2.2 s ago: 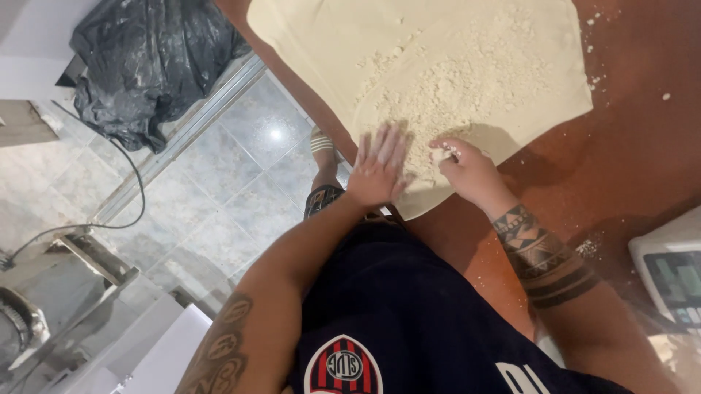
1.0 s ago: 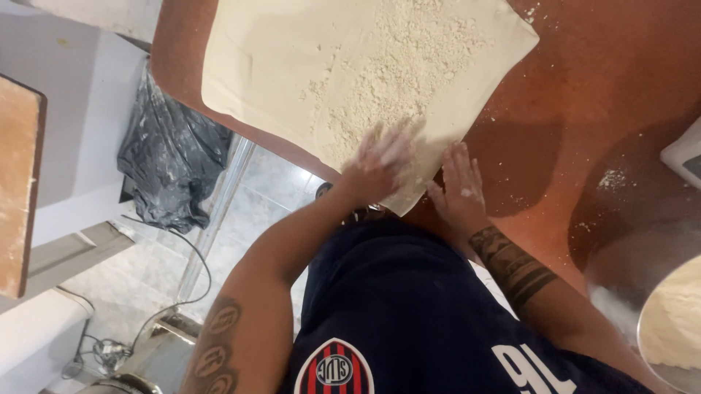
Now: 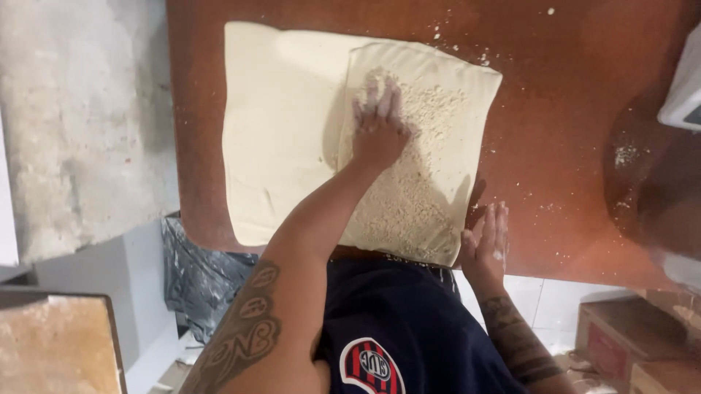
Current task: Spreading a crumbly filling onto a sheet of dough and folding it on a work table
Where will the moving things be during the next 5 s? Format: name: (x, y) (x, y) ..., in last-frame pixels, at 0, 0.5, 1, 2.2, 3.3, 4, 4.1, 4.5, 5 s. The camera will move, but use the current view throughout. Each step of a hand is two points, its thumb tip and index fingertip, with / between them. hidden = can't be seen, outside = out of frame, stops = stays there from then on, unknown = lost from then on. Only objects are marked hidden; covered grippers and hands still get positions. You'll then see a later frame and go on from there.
left hand: (413, 123)/(399, 88) (418, 128)/(403, 90) (449, 141)/(444, 101) (432, 144)/(418, 98) (468, 168)/(482, 129) (461, 217)/(456, 175) (450, 221)/(450, 179) (360, 212)/(344, 177) (321, 211)/(300, 182)
right hand: (462, 232)/(490, 205) (465, 239)/(493, 215) (469, 242)/(497, 219) (485, 240)/(505, 220) (480, 237)/(506, 216) (476, 233)/(499, 212) (463, 233)/(487, 210) (418, 207)/(443, 176) (380, 216)/(396, 180)

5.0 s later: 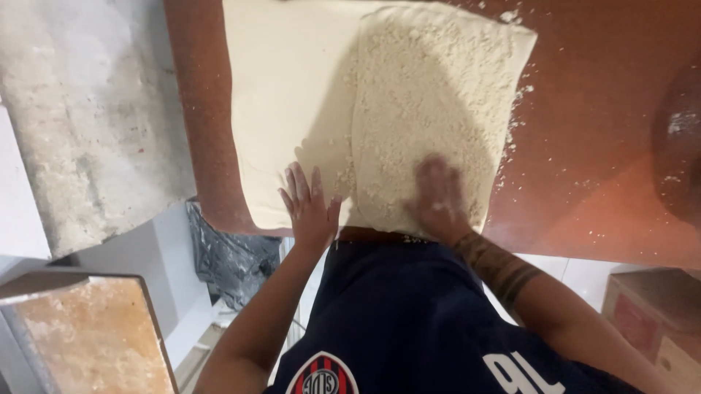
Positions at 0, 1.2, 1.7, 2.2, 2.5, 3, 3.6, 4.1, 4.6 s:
left hand: (340, 198)/(317, 170) (328, 198)/(308, 173) (322, 196)/(302, 172) (319, 197)/(302, 172) (312, 193)/(296, 170) (322, 193)/(309, 169) (382, 222)/(388, 191) (464, 234)/(466, 200) (478, 216)/(462, 182)
right hand: (401, 202)/(418, 165) (373, 182)/(385, 138) (367, 117)/(383, 71) (367, 113)/(365, 66) (385, 153)/(374, 113) (407, 186)/(415, 149) (481, 205)/(510, 169) (549, 222)/(573, 193) (572, 226)/(606, 201)

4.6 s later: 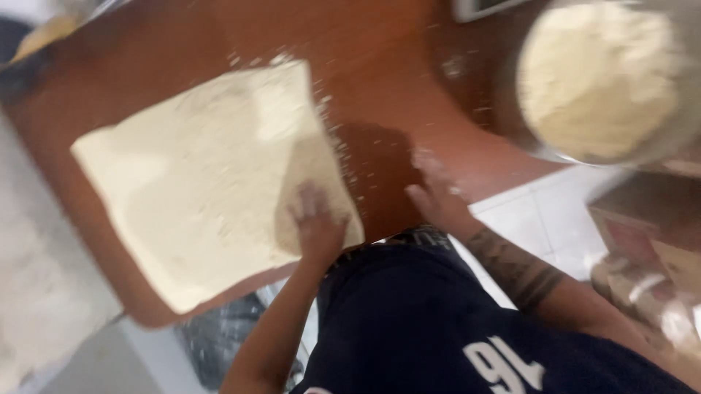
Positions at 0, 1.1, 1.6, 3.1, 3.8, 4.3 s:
metal bowl of crumbly filling: (602, 82) (602, 82) (602, 82) (668, 29) (654, 33) (510, 89)
left hand: (346, 213)/(320, 191) (327, 202)/(323, 189) (444, 151)/(432, 142) (524, 109)/(518, 116) (630, 79)/(572, 66) (465, 150)/(448, 144)
right hand: (401, 186)/(416, 153) (563, 131)/(564, 95) (558, 109)/(556, 72) outside outside (638, 68)/(626, 89)

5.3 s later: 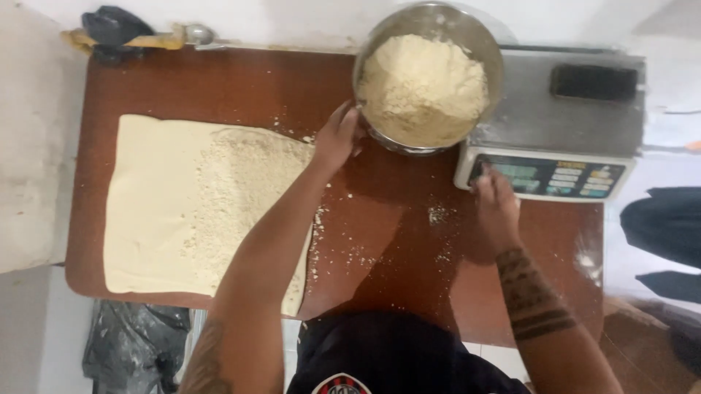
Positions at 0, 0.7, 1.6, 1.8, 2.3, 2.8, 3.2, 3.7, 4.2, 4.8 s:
metal bowl of crumbly filling: (427, 79) (418, 102) stops
handful of loose crumbs: hidden (335, 250) (335, 250) (318, 252) (371, 250) (362, 255) (362, 255) (361, 255) (368, 256) (376, 258)
left hand: (357, 115)/(353, 107) (256, 393)/(255, 388) outside outside (293, 348)/(289, 337) (346, 271)/(330, 242) (343, 256)/(329, 226) (344, 254)/(323, 234) (389, 246)/(373, 219) (301, 125)/(278, 115)
right hand: (488, 178)/(487, 168) (396, 215)/(414, 189) (308, 221)/(311, 196) (319, 263)/(309, 242) (317, 283)/(311, 253) (420, 295)/(430, 264) (427, 301)/(439, 270) (418, 296)/(422, 264) (420, 289)/(429, 259) (425, 320)/(441, 299)

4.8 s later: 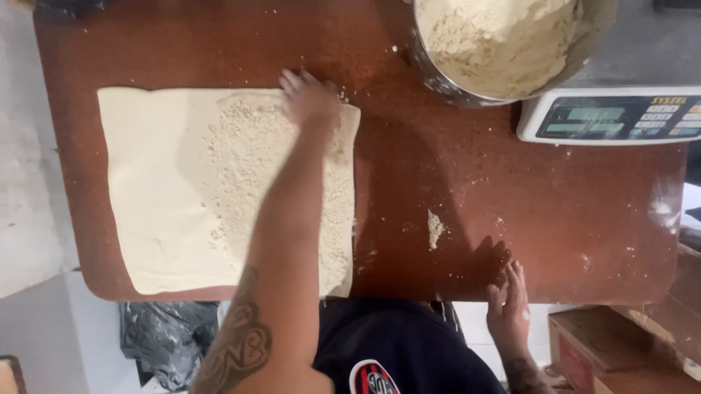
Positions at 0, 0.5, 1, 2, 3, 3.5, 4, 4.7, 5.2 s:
handful of loose crumbs: (435, 229) (435, 229) (435, 229) (435, 229) hidden hidden hidden (396, 287) (463, 352)
left hand: (331, 81)/(299, 71) (380, 103)/(346, 81) (395, 70)/(393, 36) (421, 177)/(426, 156) (451, 271)/(469, 254) (454, 276)/(473, 264) (467, 324)/(483, 317) (400, 289)/(417, 280) (365, 286)/(364, 270)
right hand: (493, 288)/(509, 266) (461, 279)/(482, 257) (468, 307)/(490, 291) (475, 330)/(495, 316) (469, 327)/(463, 319) (480, 305)/(476, 296) (454, 300)/(462, 290) (410, 284)/(411, 282) (478, 345)/(477, 350)

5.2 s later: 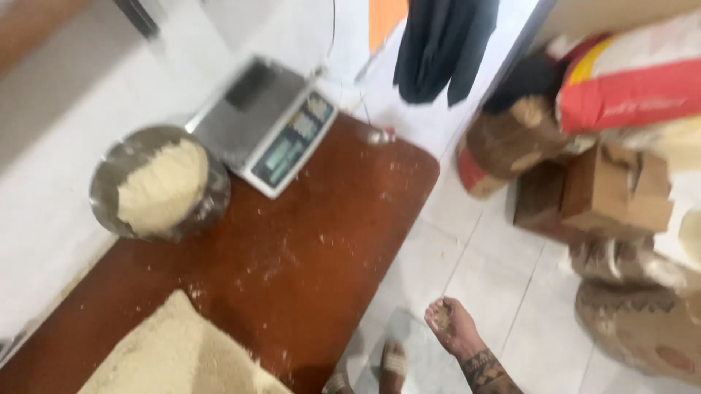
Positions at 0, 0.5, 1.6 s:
handful of loose crumbs: (441, 317) (345, 100) hidden
left hand: (297, 366)/(285, 356) outside (144, 345)/(157, 324)
right hand: (442, 299)/(443, 303) (368, 74)/(367, 85) (264, 136)/(275, 131)

